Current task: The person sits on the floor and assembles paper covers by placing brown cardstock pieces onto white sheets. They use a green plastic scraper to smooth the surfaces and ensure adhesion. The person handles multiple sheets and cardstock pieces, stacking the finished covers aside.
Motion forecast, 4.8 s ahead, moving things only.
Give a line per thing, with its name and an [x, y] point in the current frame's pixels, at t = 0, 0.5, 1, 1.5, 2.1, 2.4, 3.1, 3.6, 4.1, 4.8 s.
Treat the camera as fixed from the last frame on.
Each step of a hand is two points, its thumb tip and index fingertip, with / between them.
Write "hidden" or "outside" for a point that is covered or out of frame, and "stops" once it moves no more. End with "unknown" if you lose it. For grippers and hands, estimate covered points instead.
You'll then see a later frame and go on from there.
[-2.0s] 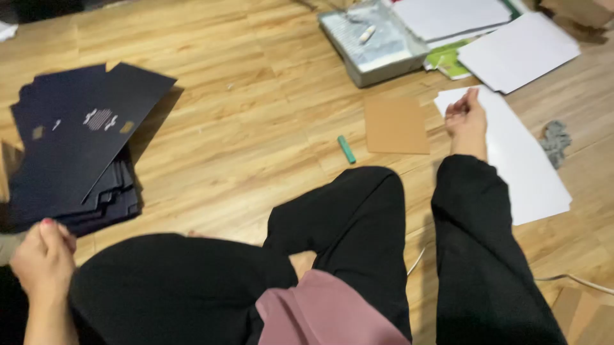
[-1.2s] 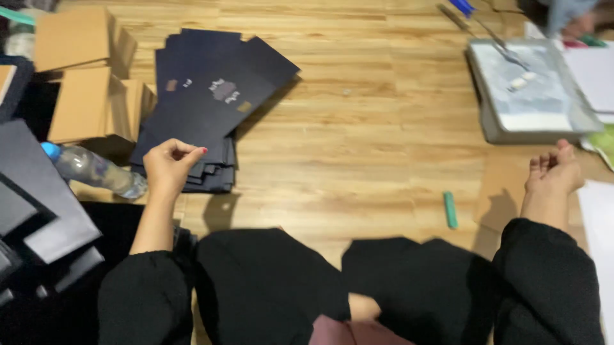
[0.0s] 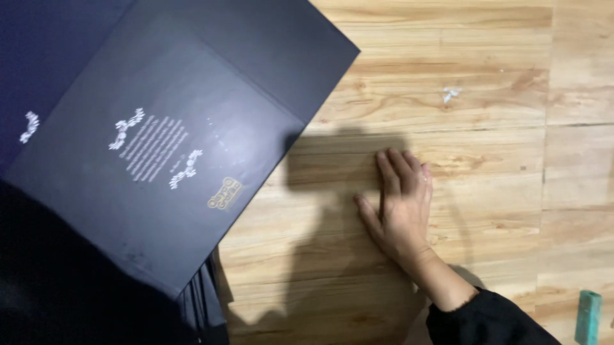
stack of square brown cardstock: hidden hidden [337, 199] outside outside outside stops
right hand: [356, 198]/[380, 154] [352, 202]/[378, 158] outside/[511, 195] outside outside outside outside/[537, 336] outside/[561, 344] outside outside

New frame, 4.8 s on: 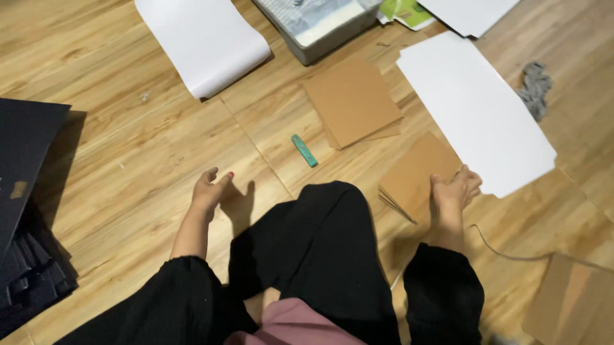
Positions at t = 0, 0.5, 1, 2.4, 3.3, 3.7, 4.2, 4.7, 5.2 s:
stack of narrow brown cardstock: [422, 177] [401, 175] stops
white sheet with notched corners: [203, 36] [203, 36] [208, 59] [202, 175] [208, 179] [210, 180] [199, 175] stops
square brown cardstock piece: hidden hidden hidden [350, 96] [356, 100] [374, 96] [142, 159] [175, 166] [185, 169]
left hand: [232, 175]/[216, 170] [198, 110]/[195, 119] [188, 108]/[176, 104] [114, 227]/[98, 212] [124, 245]/[109, 227] [117, 250]/[101, 231] [106, 194]/[126, 190] [149, 200]/[141, 190] [156, 210]/[149, 195]
right hand: [433, 176]/[463, 167] [284, 151]/[292, 123] [305, 144]/[310, 129] [312, 129]/[338, 110] [368, 127]/[416, 111] [423, 108]/[427, 104] [184, 168]/[198, 173] [230, 159]/[242, 138] [236, 158]/[241, 151]

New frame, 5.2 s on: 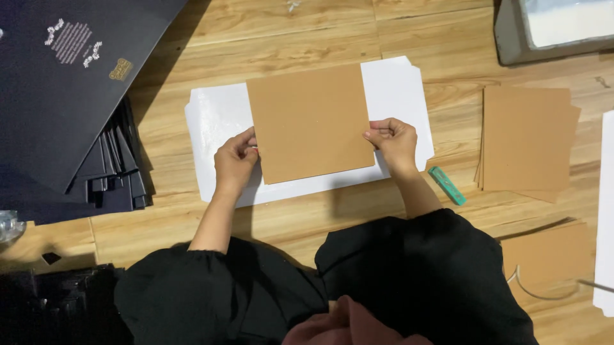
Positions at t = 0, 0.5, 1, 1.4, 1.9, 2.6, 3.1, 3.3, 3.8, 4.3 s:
left hand: [256, 152]/[254, 130] [262, 158]/[258, 135] [254, 156]/[248, 131] [259, 157]/[253, 135] [262, 161]/[255, 139] stops
right hand: [363, 133]/[371, 127] [364, 140]/[371, 127] [359, 141]/[365, 122] [365, 140]/[371, 121] [366, 145]/[368, 126] stops

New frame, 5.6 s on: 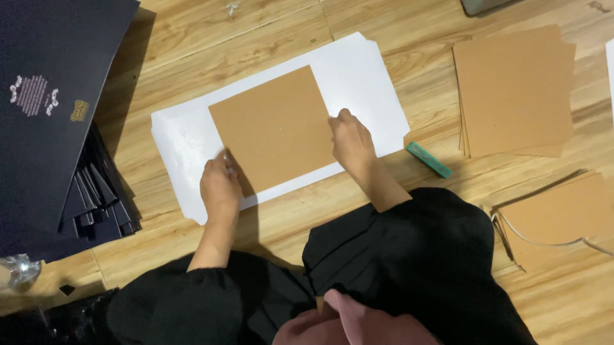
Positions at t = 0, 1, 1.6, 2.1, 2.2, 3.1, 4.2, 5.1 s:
square brown cardstock piece: [275, 130] [304, 142] stops
narrow brown cardstock piece: [555, 217] [555, 217] [556, 221] [463, 113] [388, 108] [360, 117] stops
left hand: [231, 174]/[224, 153] [317, 183]/[315, 158] [322, 183]/[313, 152] [318, 165]/[308, 146] [330, 163]/[320, 128] [350, 155]/[335, 109] stops
right hand: [337, 140]/[332, 123] [556, 186]/outside [521, 205]/[561, 221] [497, 108]/[510, 108] [417, 99]/[424, 95] [385, 116]/[389, 106] stops

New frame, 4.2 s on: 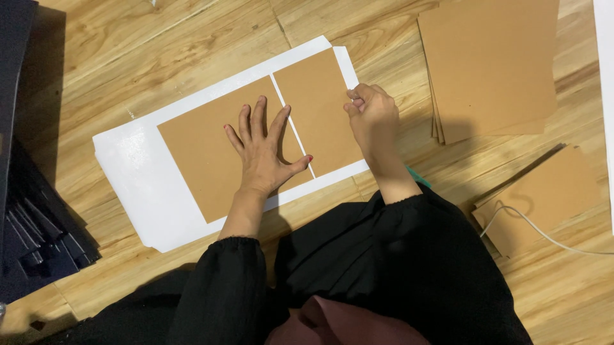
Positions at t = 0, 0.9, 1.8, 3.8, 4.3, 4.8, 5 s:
narrow brown cardstock piece: [320, 112] [320, 112] [320, 113] [355, 70] stops
narrow brown cardstock piece: [539, 200] [539, 200] [539, 200] hidden hidden hidden [326, 113]
left hand: [310, 160]/[288, 109] [310, 160]/[289, 108] [313, 161]/[289, 108] [174, 210]/[141, 196] [181, 207]/[153, 191] [174, 207]/[152, 193] [171, 204]/[153, 190]

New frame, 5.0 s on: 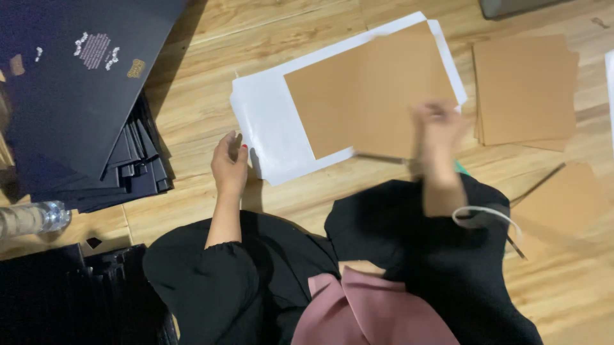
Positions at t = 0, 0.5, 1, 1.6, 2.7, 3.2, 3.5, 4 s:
narrow brown cardstock piece: [389, 98] [274, 122] [271, 119] [275, 121] stops
left hand: [244, 148]/[233, 133] [265, 150]/[248, 122] stops
right hand: [416, 105]/[427, 102] [297, 124]/[301, 113] [294, 127]/[297, 115] [299, 132]/[298, 114] [307, 135]/[301, 118] stops

